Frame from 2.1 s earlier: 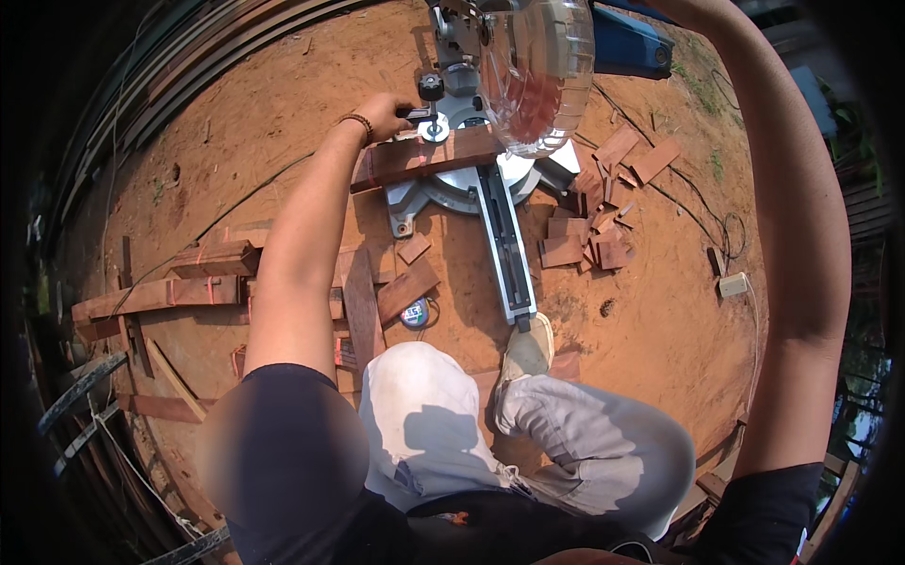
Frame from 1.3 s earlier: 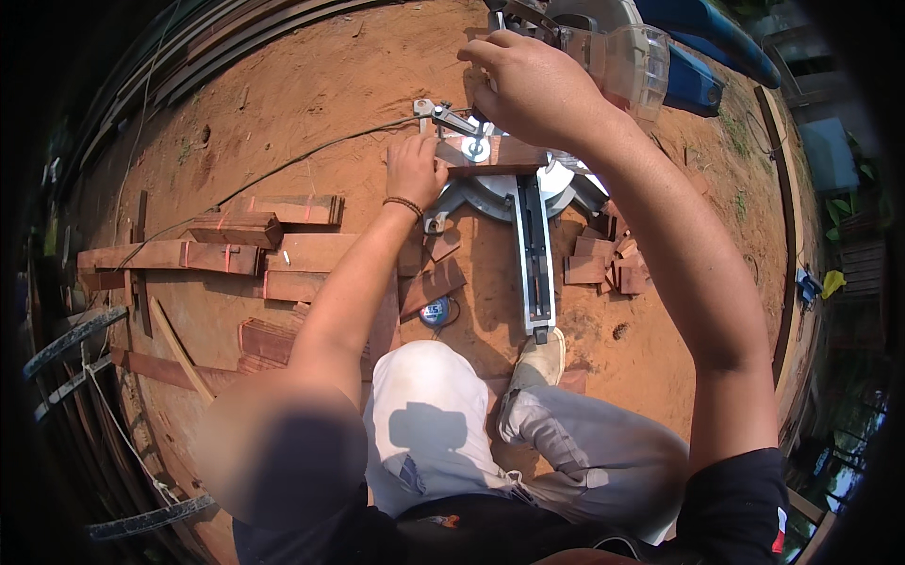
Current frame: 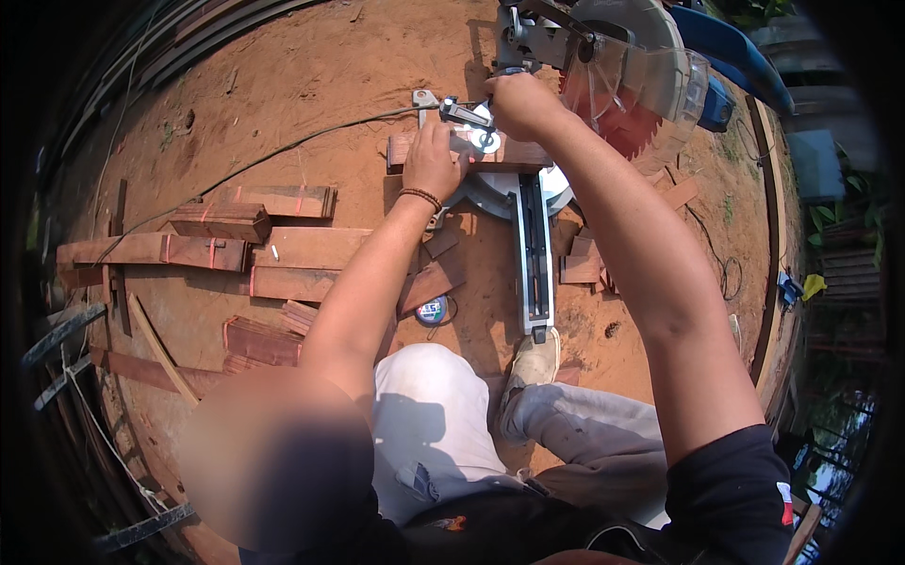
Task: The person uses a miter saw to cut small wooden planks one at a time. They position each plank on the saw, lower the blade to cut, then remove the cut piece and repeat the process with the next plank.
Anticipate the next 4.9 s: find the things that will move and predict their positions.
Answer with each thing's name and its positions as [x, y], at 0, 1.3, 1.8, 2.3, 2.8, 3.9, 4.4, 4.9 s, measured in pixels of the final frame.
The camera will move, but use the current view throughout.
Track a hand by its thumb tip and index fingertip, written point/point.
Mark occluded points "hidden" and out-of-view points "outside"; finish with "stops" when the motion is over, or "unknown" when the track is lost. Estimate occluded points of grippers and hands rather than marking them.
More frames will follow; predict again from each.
tied bundle of short wooden planks: [470, 151] [465, 154] [467, 153] [461, 154] [433, 160] [464, 154] stops
hold-down clamp with black knob: [498, 102] [494, 102] [499, 106] [490, 102] [462, 103] [493, 106] [491, 104] [485, 96]
left hand: [460, 145]/[445, 126] [462, 154]/[464, 138] [463, 152]/[466, 137] [467, 154]/[470, 137] [457, 157]/[454, 141] [464, 159]/[462, 149] stops
right hand: [500, 108]/[491, 98] [506, 104]/[489, 76] [494, 104]/[502, 99] [476, 95]/[480, 90] [464, 82]/[457, 77] [492, 78]/[481, 84] [480, 77]/[473, 81] [466, 77]/[463, 80]

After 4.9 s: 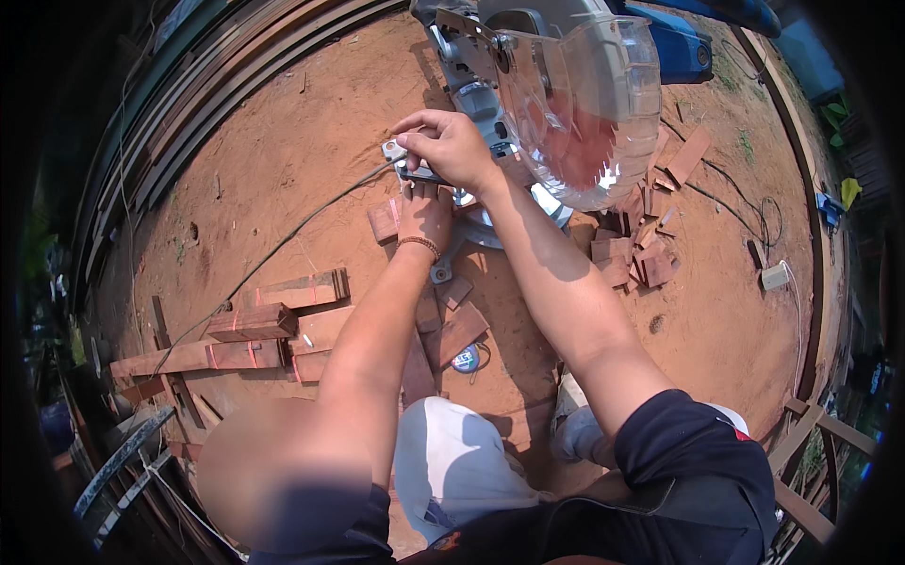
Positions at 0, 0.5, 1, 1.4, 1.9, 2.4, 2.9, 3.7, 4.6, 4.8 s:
loose reddish wooden plank: [417, 367] [417, 367] [417, 367] [417, 367] [417, 367] [417, 367] [417, 367] [417, 367] [413, 366] [424, 347]
left hand: [453, 205]/[447, 185] [440, 210]/[441, 196] [438, 204]/[440, 187] [447, 217]/[437, 194] [451, 240]/[427, 245] [459, 264]/[450, 274] [458, 268]/[446, 268] [442, 244]/[422, 248] [420, 360]/[376, 336] [448, 338]/[411, 313]
right hand: [405, 135]/[404, 137] [423, 145]/[439, 129] [483, 238]/[486, 209] [485, 248]/[486, 208] [508, 245]/[490, 211] [510, 258]/[499, 229] [508, 261]/[498, 229] [613, 262]/[616, 249] [488, 372]/[475, 340] [466, 387]/[463, 353]

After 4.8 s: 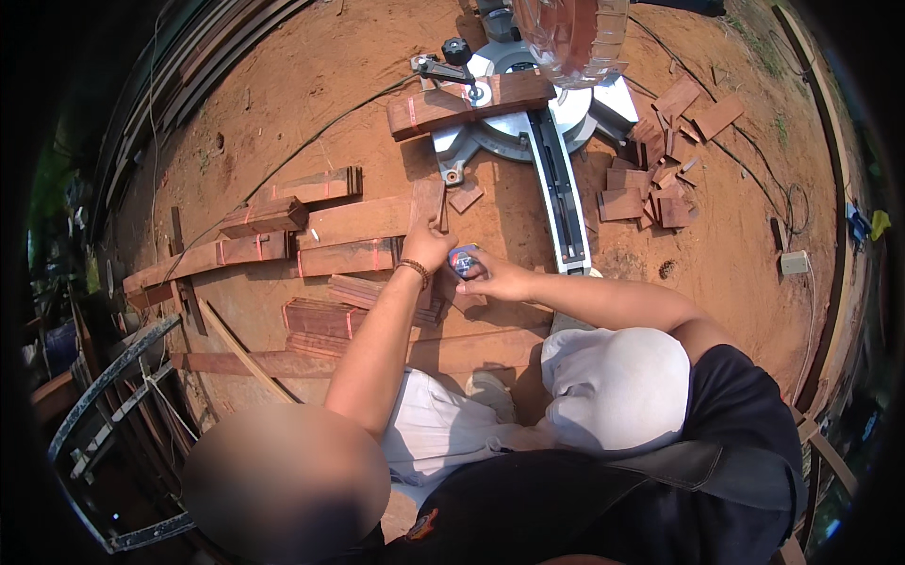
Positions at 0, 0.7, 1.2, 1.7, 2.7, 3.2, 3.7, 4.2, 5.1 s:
tied bundle of short wooden planks: [470, 103] [470, 103] [468, 101] [469, 102] [470, 103] [472, 103] [483, 111] [493, 126] [497, 133]
loose reddish wooden plank: [427, 247] [502, 204] [557, 169] [561, 171] [563, 172] [521, 210] [508, 222] stops
left hand: [452, 241]/[420, 215] [514, 218]/[467, 180] [427, 131]/[422, 91] [427, 130]/[423, 92] [522, 161]/[514, 123] [450, 132]/[427, 96] [436, 134]/[423, 100] [435, 137]/[429, 110] [437, 140]/[429, 112]
right hand: [462, 290]/[466, 260] [502, 254]/[497, 242] [553, 203]/[555, 207] [555, 199]/[559, 212] [555, 189]/[558, 173] [535, 242]/[553, 219] [544, 119]/[553, 76] [563, 131]/[571, 90] [568, 137]/[572, 108]

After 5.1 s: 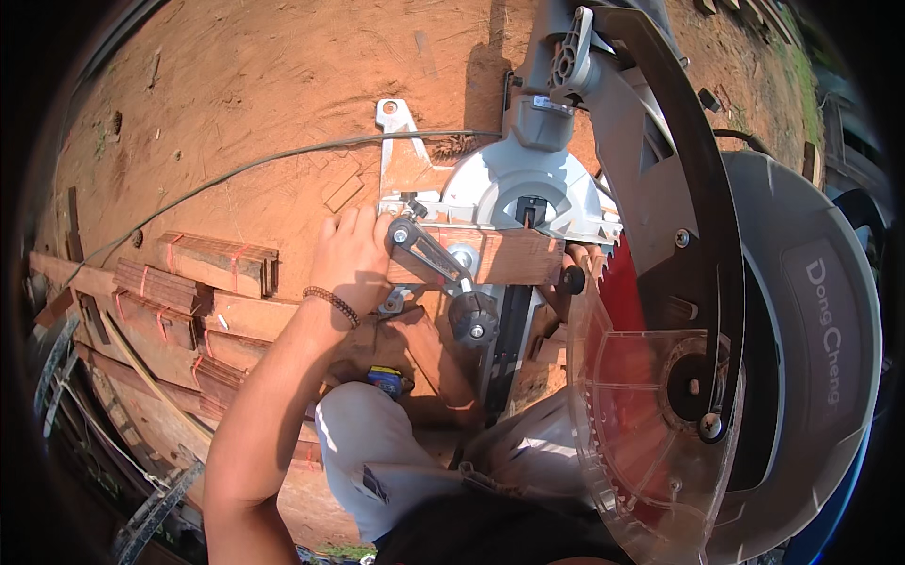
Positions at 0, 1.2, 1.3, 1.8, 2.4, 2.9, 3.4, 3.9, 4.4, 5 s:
tied bundle of short wooden planks: [460, 254] [457, 197] [448, 198] [441, 204] [450, 194] [456, 188] [459, 188] [465, 191] stops
miter saw head with blue handle: [721, 360] [721, 360] [721, 360] [721, 360] [721, 360] [672, 385] [619, 467] [597, 460] [581, 415] [576, 387]
hold-down clamp with black knob: [474, 321] [480, 253] [478, 231] [461, 253] [472, 327] stops
left hand: [384, 267]/[383, 222] [392, 229]/[396, 175] [396, 236]/[398, 176] [392, 241]/[391, 171] [397, 229]/[394, 162] [400, 219]/[395, 166] [402, 214]/[399, 181] [404, 208]/[403, 183] [407, 207]/[407, 186] [408, 207]/[411, 186]
right hand: [539, 293]/[562, 263] [431, 231]/[421, 221] [467, 200]/[458, 189] [439, 222]/[426, 194] unknown

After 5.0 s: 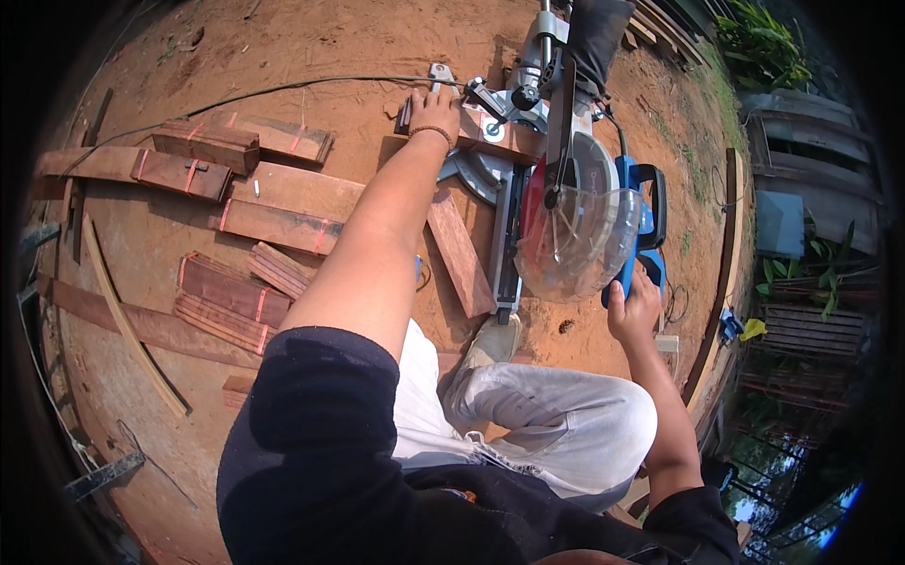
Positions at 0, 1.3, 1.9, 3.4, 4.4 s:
miter saw head with blue handle: [580, 215] [576, 204] [573, 198] [581, 175] [582, 150]
right hand: [613, 282]/[619, 279] [607, 265]/[612, 253] [606, 257]/[611, 252] [620, 233]/[623, 226] [620, 203]/[626, 203]

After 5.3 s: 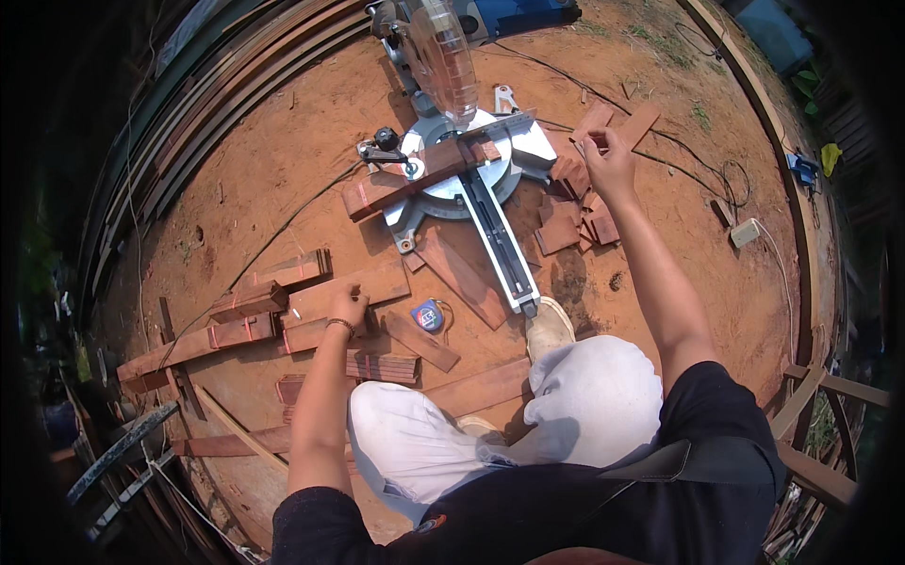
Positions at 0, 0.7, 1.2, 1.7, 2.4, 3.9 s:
small stack of wooden offcuts: [482, 150] [471, 153] [511, 146] [531, 163] stops
left hand: [366, 295]/[355, 284] [371, 262]/[364, 256] [393, 152]/[387, 125] [406, 137]/[381, 134] [409, 137]/[387, 151] [357, 208]/[360, 202]
right hand: [580, 135]/[586, 126] [471, 169]/[470, 144] [513, 159]/[517, 138] [483, 221]/[481, 206] [480, 215]/[475, 202] [446, 171]/[449, 155]

